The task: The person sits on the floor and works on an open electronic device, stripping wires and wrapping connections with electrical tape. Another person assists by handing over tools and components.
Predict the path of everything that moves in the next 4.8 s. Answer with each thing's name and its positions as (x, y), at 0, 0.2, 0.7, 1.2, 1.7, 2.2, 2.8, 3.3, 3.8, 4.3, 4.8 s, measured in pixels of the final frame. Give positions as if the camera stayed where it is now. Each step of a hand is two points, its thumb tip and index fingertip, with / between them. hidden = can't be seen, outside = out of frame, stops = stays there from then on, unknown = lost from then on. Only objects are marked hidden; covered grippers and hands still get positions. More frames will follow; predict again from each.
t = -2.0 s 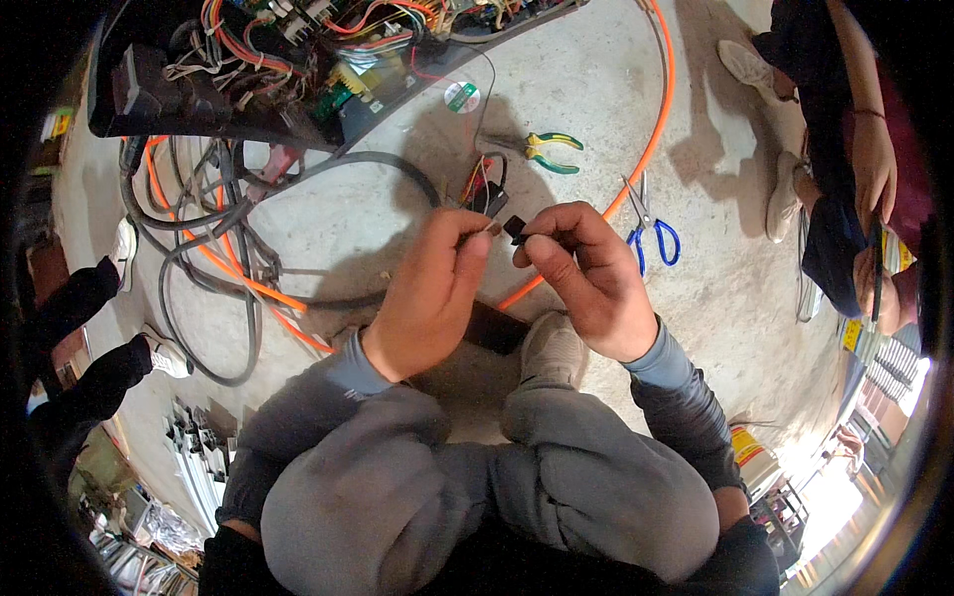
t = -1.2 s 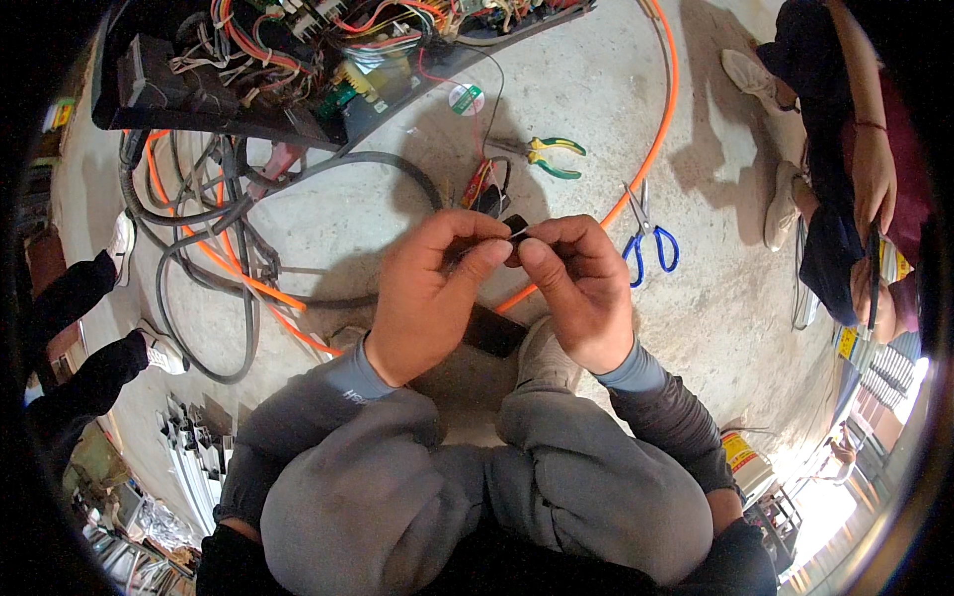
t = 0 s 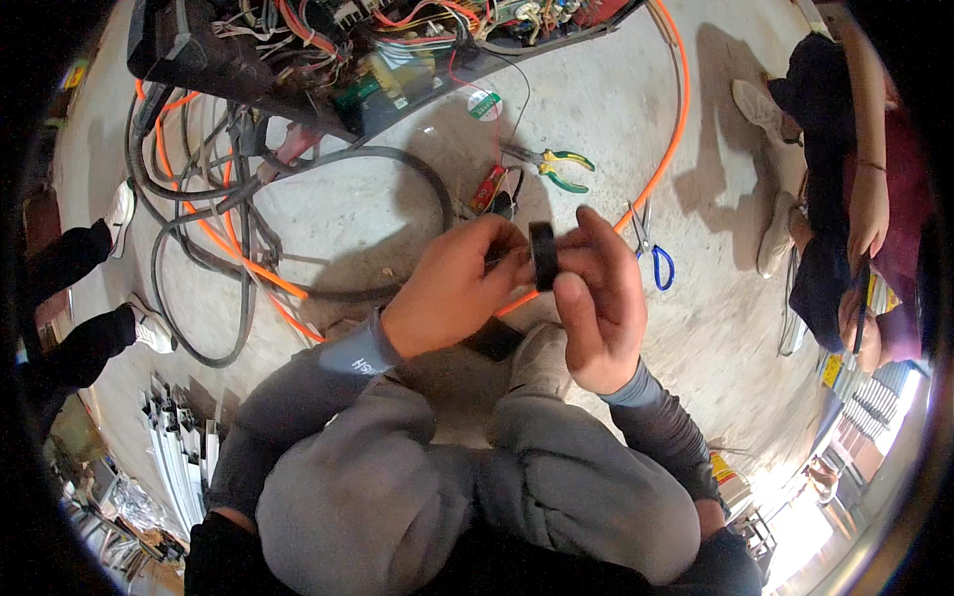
black electrical tape roll: (543, 256) (539, 283) (538, 253) (541, 230) (519, 209) (543, 226) (550, 229) (543, 271) (535, 290) (541, 250) (536, 237)
bunch of thin colored wires: (504, 259) (516, 252) (520, 259) (520, 259) (535, 244) (514, 257) (503, 253) (516, 240) (524, 261) (535, 273) (523, 249)
left hand: (521, 255)/(515, 248) (523, 255)/(525, 247) (523, 267)/(525, 266) (518, 249)/(534, 250) (528, 242)/(525, 231) (521, 265)/(529, 242) (515, 265)/(500, 234) (514, 248)/(494, 226) (521, 271)/(495, 241) (520, 286)/(536, 263) (515, 256)/(525, 237)
right hand: (555, 287)/(578, 217) (546, 312)/(557, 256) (549, 282)/(545, 259) (555, 272)/(549, 255) (544, 265)/(544, 248) (549, 266)/(573, 245) (559, 256)/(570, 202) (532, 304)/(551, 258) (546, 290)/(544, 273) (550, 283)/(553, 270) (535, 276)/(560, 207)

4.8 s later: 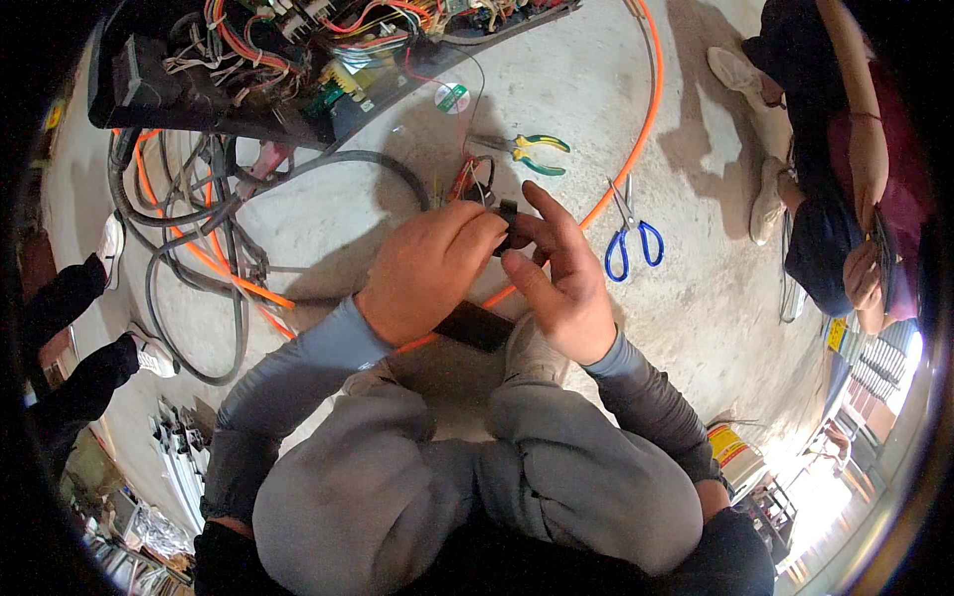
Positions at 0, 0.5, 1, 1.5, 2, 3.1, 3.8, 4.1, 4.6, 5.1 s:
black electrical tape roll: (508, 225) (534, 219) (517, 272) (521, 252) (532, 251) (526, 285) (548, 235) (550, 231) (534, 235) (532, 234)
bunch of thin colored wires: (495, 238) (496, 253) (485, 252) (502, 270) (523, 256) (510, 266) (514, 257) (521, 258) (515, 257) (510, 251)
left hand: (488, 246)/(495, 227) (499, 259)/(491, 250) (492, 244)/(495, 252) (504, 274)/(498, 297) (511, 269)/(515, 240) (520, 254)/(524, 253) (507, 258)/(508, 252) (518, 268)/(514, 245) (509, 267)/(507, 248) (500, 271)/(497, 243)
right hand: (510, 265)/(530, 193) (543, 258)/(565, 179) (533, 302)/(541, 250) (532, 291)/(524, 264) (546, 267)/(539, 246) (531, 308)/(554, 240) (542, 278)/(537, 252) (545, 274)/(540, 246) (531, 280)/(528, 240) (532, 269)/(523, 236)

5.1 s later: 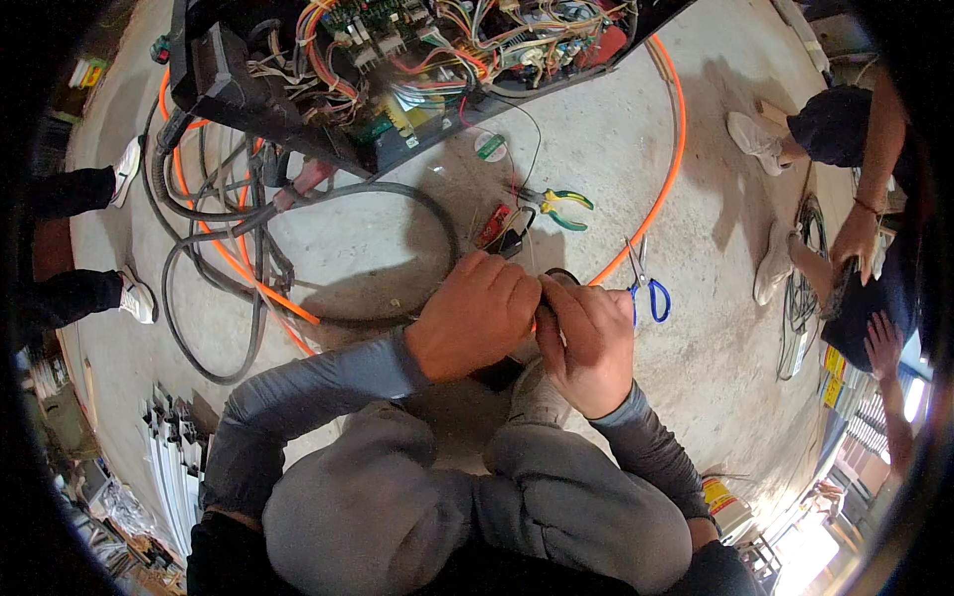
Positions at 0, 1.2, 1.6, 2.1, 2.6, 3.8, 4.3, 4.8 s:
black electrical tape roll: (558, 285) (601, 352) (588, 353) (583, 344) (645, 317) (558, 318) (528, 288) (558, 264)
bunch of thin colored wires: (535, 298) (537, 315) (535, 353) (487, 233) (444, 198) (535, 265) (517, 256) (493, 255)
left hand: (523, 315)/(524, 289) (522, 313)/(525, 300) (529, 351)/(529, 339) (482, 245)/(493, 256) (446, 197)/(464, 193) (535, 269)/(544, 248) (506, 249)/(523, 245) (526, 295)/(521, 240)
right hand: (554, 317)/(550, 286) (556, 332)/(569, 309) (540, 367)/(545, 346) (563, 344)/(569, 334) (611, 315)/(622, 288) (523, 308)/(532, 300) (540, 296)/(531, 266) (543, 306)/(574, 265)

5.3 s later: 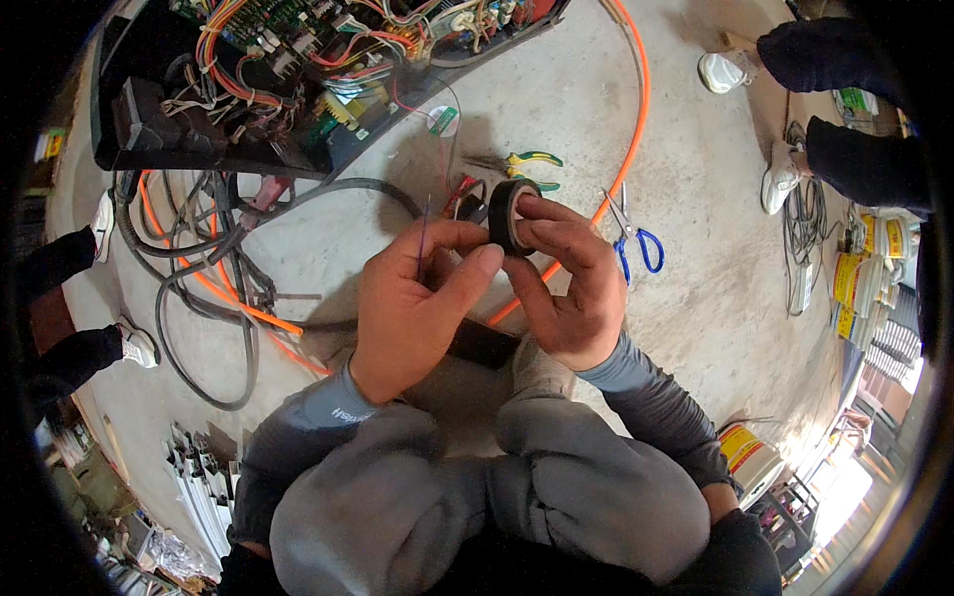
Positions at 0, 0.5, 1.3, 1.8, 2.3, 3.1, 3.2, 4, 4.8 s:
black electrical tape roll: (514, 218) (513, 220) (506, 223) (498, 239) (504, 241) (500, 236) (499, 236) (516, 258) (517, 253)
bunch of thin colored wires: (423, 250) (417, 254) (471, 262) (458, 251) (459, 241) (486, 242) (485, 243) (491, 255) (490, 267)
left hand: (488, 258)/(478, 243) (482, 255)/(475, 240) (482, 259)/(480, 225) (469, 256)/(462, 233) (460, 254)/(457, 232) (481, 255)/(478, 237) (480, 254)/(476, 237) (501, 257)/(496, 254) (495, 272)/(500, 284)
right hand: (506, 261)/(533, 225) (507, 259)/(527, 230) (506, 265)/(516, 233) (499, 278)/(503, 240) (520, 253)/(523, 236) (508, 261)/(511, 237) (507, 261)/(510, 237) (535, 279)/(542, 211) (527, 289)/(521, 263)

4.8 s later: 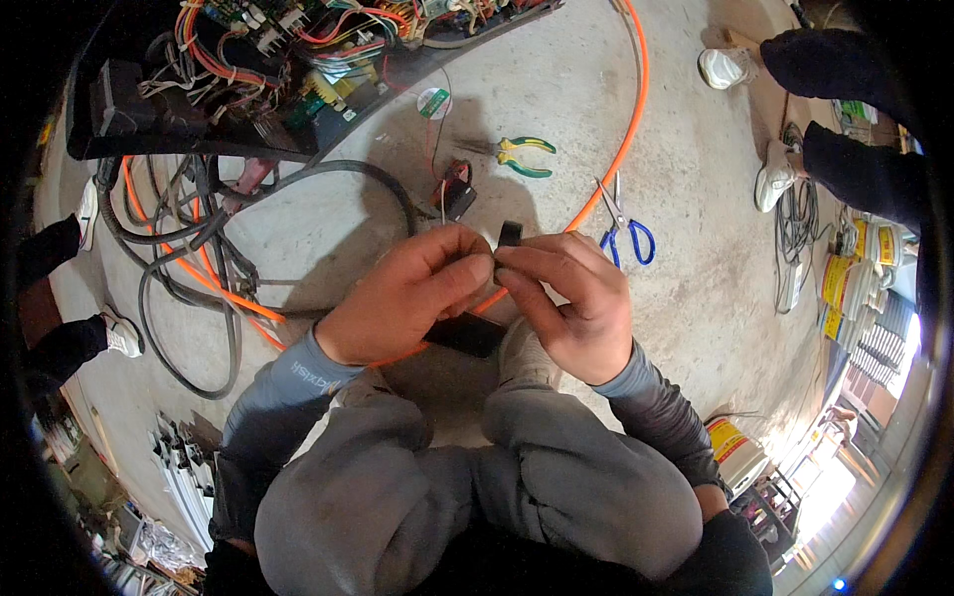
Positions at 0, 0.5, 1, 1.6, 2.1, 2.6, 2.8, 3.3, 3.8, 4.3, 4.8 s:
black electrical tape roll: (508, 243) (509, 211) (521, 224) (522, 262) (515, 273) (517, 258) (519, 241) (514, 277) (508, 277) (505, 275) (510, 219)
bunch of thin colored wires: (480, 256) (497, 246) (494, 250) (495, 252) (489, 268) (497, 263) (498, 263) (486, 277) (495, 244) (514, 255) (520, 248)
left hand: (484, 263)/(489, 274) (490, 237)/(499, 246) (489, 266)/(490, 241) (500, 250)/(501, 255) (496, 270)/(500, 268) (495, 271)/(493, 249) (497, 265)/(488, 252) (500, 271)/(504, 281) (499, 248)/(501, 246) (514, 264)/(505, 247) (515, 235)/(501, 211)
right hand: (518, 281)/(513, 254) (515, 269)/(519, 242) (527, 254)/(554, 216) (526, 295)/(549, 229) (519, 302)/(521, 243) (521, 289)/(524, 232) (520, 283)/(534, 213) (515, 304)/(524, 246) (521, 290)/(522, 263) (522, 269)/(531, 263) (524, 259)/(533, 254)

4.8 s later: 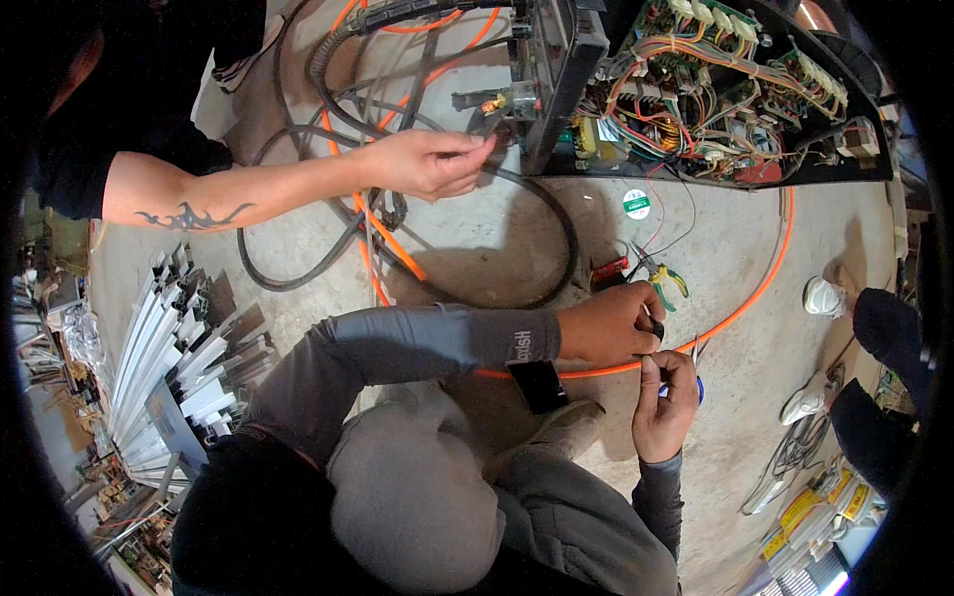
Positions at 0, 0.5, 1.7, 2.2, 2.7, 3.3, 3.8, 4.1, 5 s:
black electrical tape roll: (654, 331) (667, 340) (615, 371) (636, 359) (656, 339) (651, 360) (646, 368) (640, 359) (656, 334)
bunch of thin colored wires: (650, 355) (646, 369) (636, 360) (629, 348) (634, 352) (627, 342) (633, 354) (631, 345) (641, 348)
left hand: (654, 344)/(649, 321) (636, 369)/(643, 358) (619, 371)/(624, 353) (624, 359)/(627, 341) (633, 366)/(622, 352) (633, 348)/(628, 338) (634, 360)/(631, 345) (637, 355)/(631, 342) (628, 367)/(636, 350)
right hand: (650, 364)/(657, 365) (655, 363)/(654, 365) (641, 376)/(650, 368) (623, 372)/(645, 343) (643, 376)/(676, 332) (654, 375)/(679, 342) (640, 384)/(658, 356) (632, 381)/(658, 350) (635, 381)/(674, 330)

